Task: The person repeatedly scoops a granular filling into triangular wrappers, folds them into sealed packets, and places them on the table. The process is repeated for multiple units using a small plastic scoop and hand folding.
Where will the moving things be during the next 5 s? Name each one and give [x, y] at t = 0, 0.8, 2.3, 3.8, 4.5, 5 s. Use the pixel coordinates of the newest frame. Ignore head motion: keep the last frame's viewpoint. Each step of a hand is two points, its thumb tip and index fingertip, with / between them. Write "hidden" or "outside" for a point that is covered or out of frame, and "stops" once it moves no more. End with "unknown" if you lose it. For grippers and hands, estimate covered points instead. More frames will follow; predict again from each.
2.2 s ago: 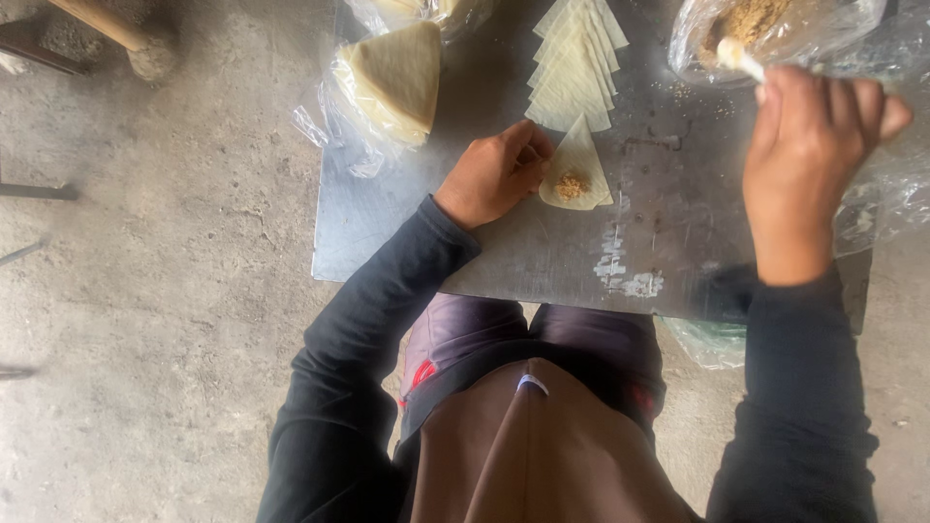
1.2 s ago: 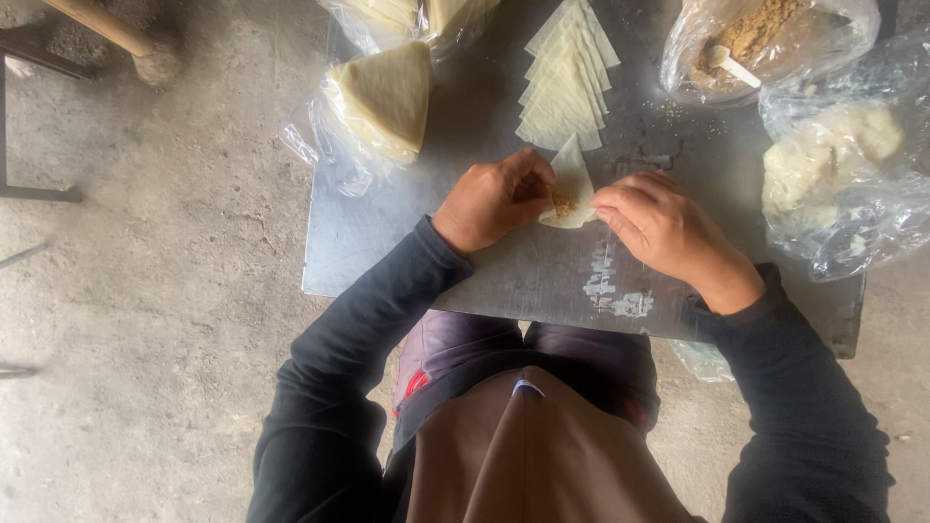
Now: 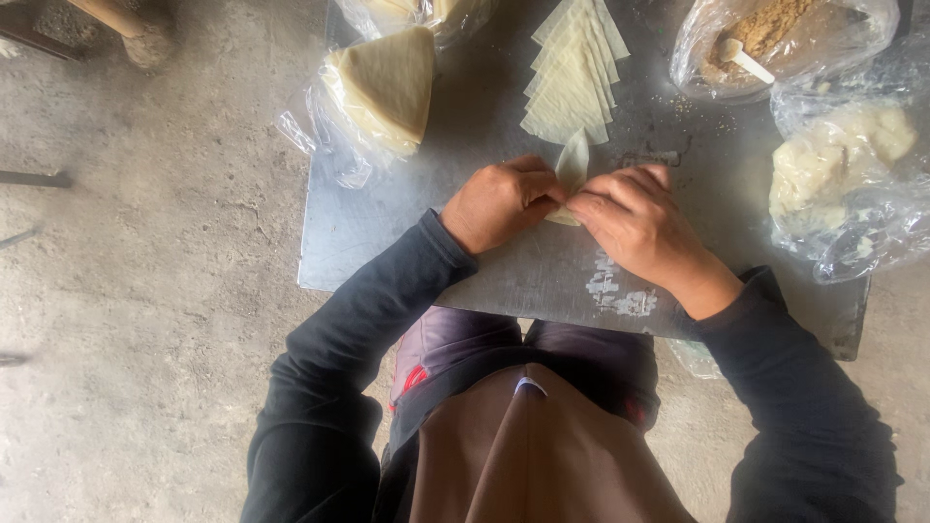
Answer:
triangular pastry wrapper: [571, 183] [572, 174] [571, 172] [567, 164] [574, 157] [571, 174]
left hand: [555, 205]/[560, 197] [556, 216]/[562, 196] [560, 188]/[557, 177] [564, 166]/[560, 148] [565, 167]/[559, 143] [556, 180]/[564, 164]
right hand: [579, 215]/[569, 203] [574, 223]/[573, 199] [573, 193]/[577, 186] [572, 174]/[577, 169] [581, 169]/[583, 151] [573, 203]/[573, 176]

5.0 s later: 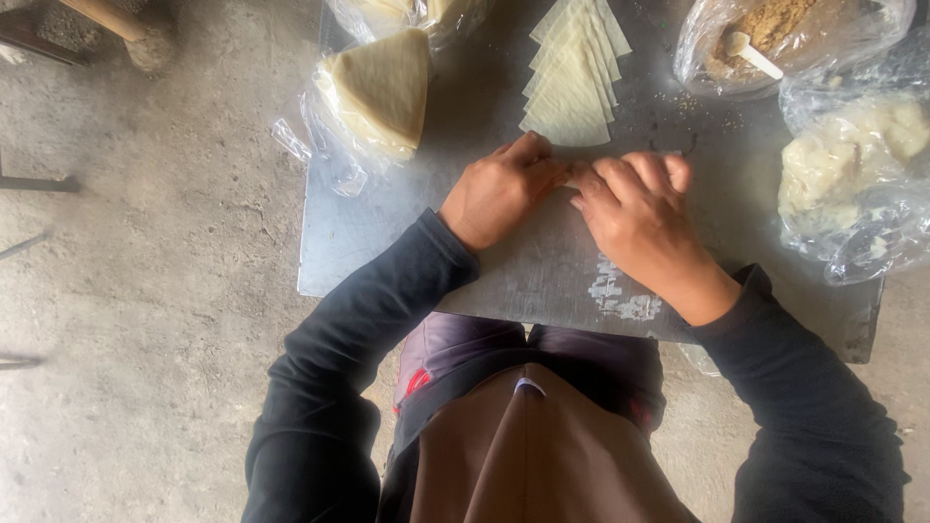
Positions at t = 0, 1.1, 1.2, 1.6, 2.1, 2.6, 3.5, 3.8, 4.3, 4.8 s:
small white plastic scoop: [750, 54] [750, 54] [750, 54] [750, 54] [750, 54] [750, 54] [750, 54] [750, 54] [742, 54] [763, 20]
triangular pastry wrapper: [573, 174] outside hidden hidden hidden hidden hidden hidden hidden hidden
triangular pastry wrapper: [565, 112] [565, 112] [565, 112] [565, 112] [565, 112] [567, 68] [566, 140] [565, 143] [567, 161] [563, 163]
left hand: [557, 181]/[565, 164] [521, 121]/[504, 115] [523, 122]/[504, 112] [521, 120]/[506, 111] [529, 121]/[518, 111] [540, 111]/[528, 101] [539, 135]/[528, 118] [540, 161]/[522, 128] [529, 172]/[522, 138] [533, 175]/[524, 141]
right hand: [575, 203]/[575, 176] [927, 305]/outside outside [788, 320]/[786, 324] [909, 278]/outside [557, 114]/[568, 107] [564, 191]/[559, 176] [546, 205]/[545, 179] [752, 78]/[774, 51] [768, 54]/[774, 44]

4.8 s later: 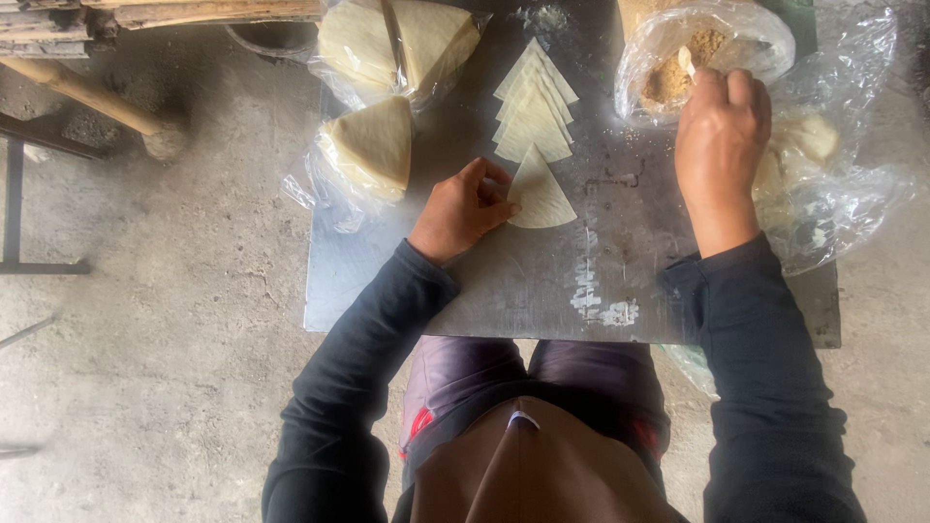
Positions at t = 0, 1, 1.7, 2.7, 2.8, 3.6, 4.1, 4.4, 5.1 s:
small white plastic scoop: [689, 65] [660, 95] [663, 92] [703, 84] [711, 87] [548, 201] [558, 199] [545, 211] [558, 203]
right hand: [701, 92]/[703, 84] [683, 105]/[683, 108] [686, 113]/[685, 109] [726, 99]/[721, 87] [732, 107]/[731, 96] [584, 207]/[579, 203] [596, 214]/[586, 211] [587, 218]/[580, 218] [598, 207]/[594, 207]

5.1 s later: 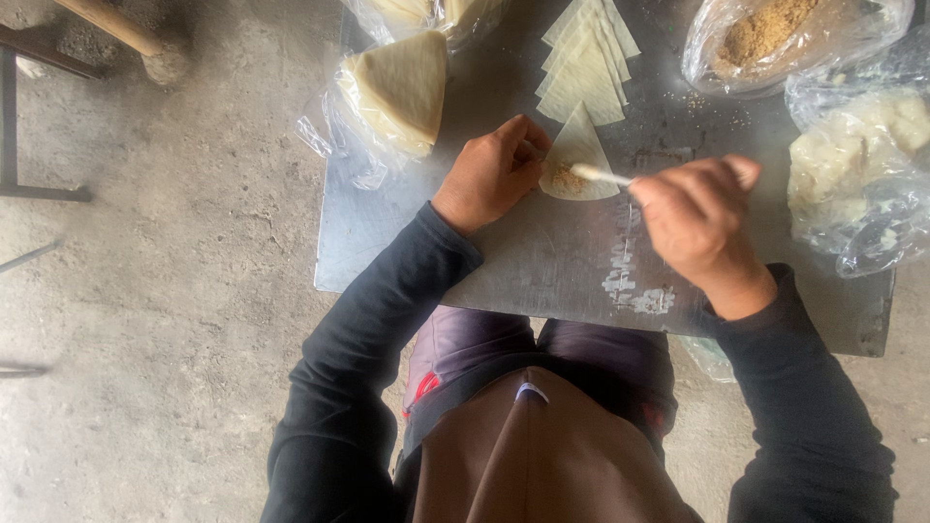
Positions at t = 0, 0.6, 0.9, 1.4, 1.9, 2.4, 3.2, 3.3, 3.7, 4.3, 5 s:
small white plastic scoop: [599, 174] [757, 56] stops
left hand: [539, 166]/[541, 145] [546, 166]/[548, 145] [551, 174]/[551, 148] [555, 177]/[554, 153] [558, 177]/[560, 158] [558, 177]/[560, 158] [562, 183]/[565, 172] [563, 184]/[568, 172] [562, 193]/[567, 174] [564, 181]/[565, 167] [565, 173]/[553, 158]
right hand: [638, 181]/[635, 181] [725, 110]/[727, 90] [613, 200]/[608, 187] [616, 200]/[612, 189] [620, 198]/[616, 182] [612, 190]/[614, 183] [587, 194]/[582, 184] [587, 198]/[579, 184] [584, 199]/[584, 181] [592, 184]/[587, 176] [587, 185]/[581, 180]

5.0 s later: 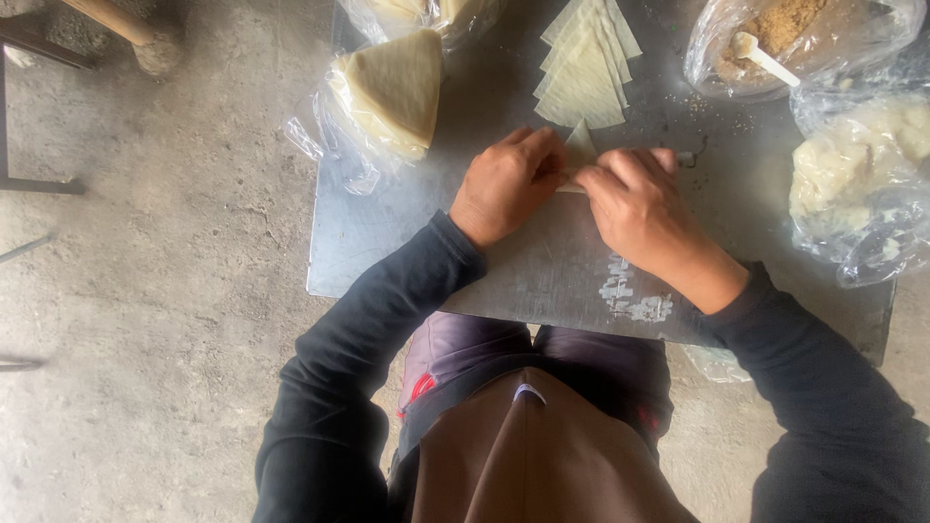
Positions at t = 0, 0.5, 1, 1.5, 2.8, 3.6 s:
left hand: [563, 175]/[551, 160] [564, 192]/[560, 172] [560, 174]/[559, 160] [558, 168]/[556, 159] [561, 179]/[554, 165] [559, 151]/[554, 137]
right hand: [585, 188]/[579, 182] [575, 204]/[582, 178] [573, 190]/[578, 173] [576, 190]/[582, 167] [579, 190]/[583, 176] [578, 170]/[587, 143]

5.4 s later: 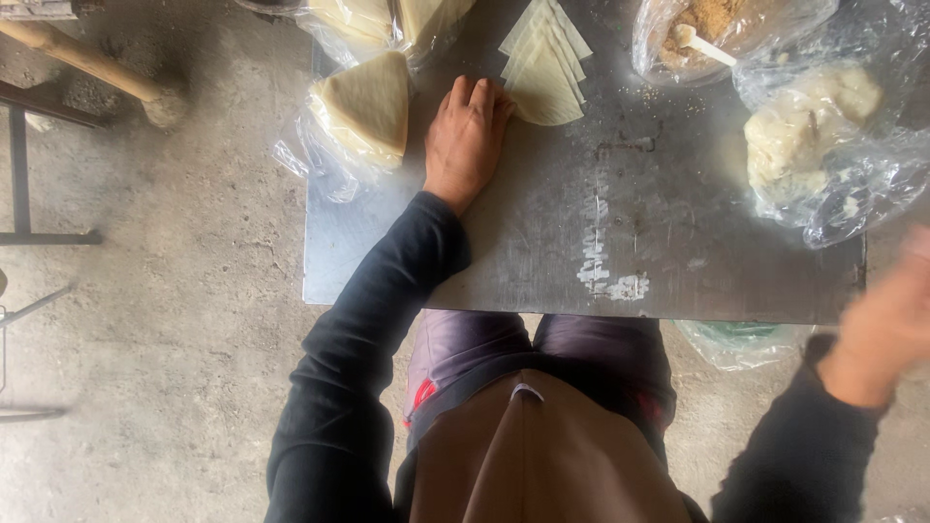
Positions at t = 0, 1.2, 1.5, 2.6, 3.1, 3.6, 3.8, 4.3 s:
small white plastic scoop: [702, 45] [702, 45] [702, 45] [698, 39] [714, 29] [614, 107] [572, 146] [561, 153]
triangular pastry wrapper: [543, 93] [552, 124] [551, 134] [553, 147] stops
left hand: [509, 105]/[496, 100] [516, 111]/[515, 111] [530, 147]/[514, 121] [522, 158]/[515, 135] stops
right hand: [818, 225]/[849, 206] [544, 162]/[548, 154] [544, 176]/[545, 152] [724, 60]/[718, 60] [746, 45]/[738, 29] [654, 119]/[650, 116] [608, 151]/[605, 146] [602, 166]/[588, 164]

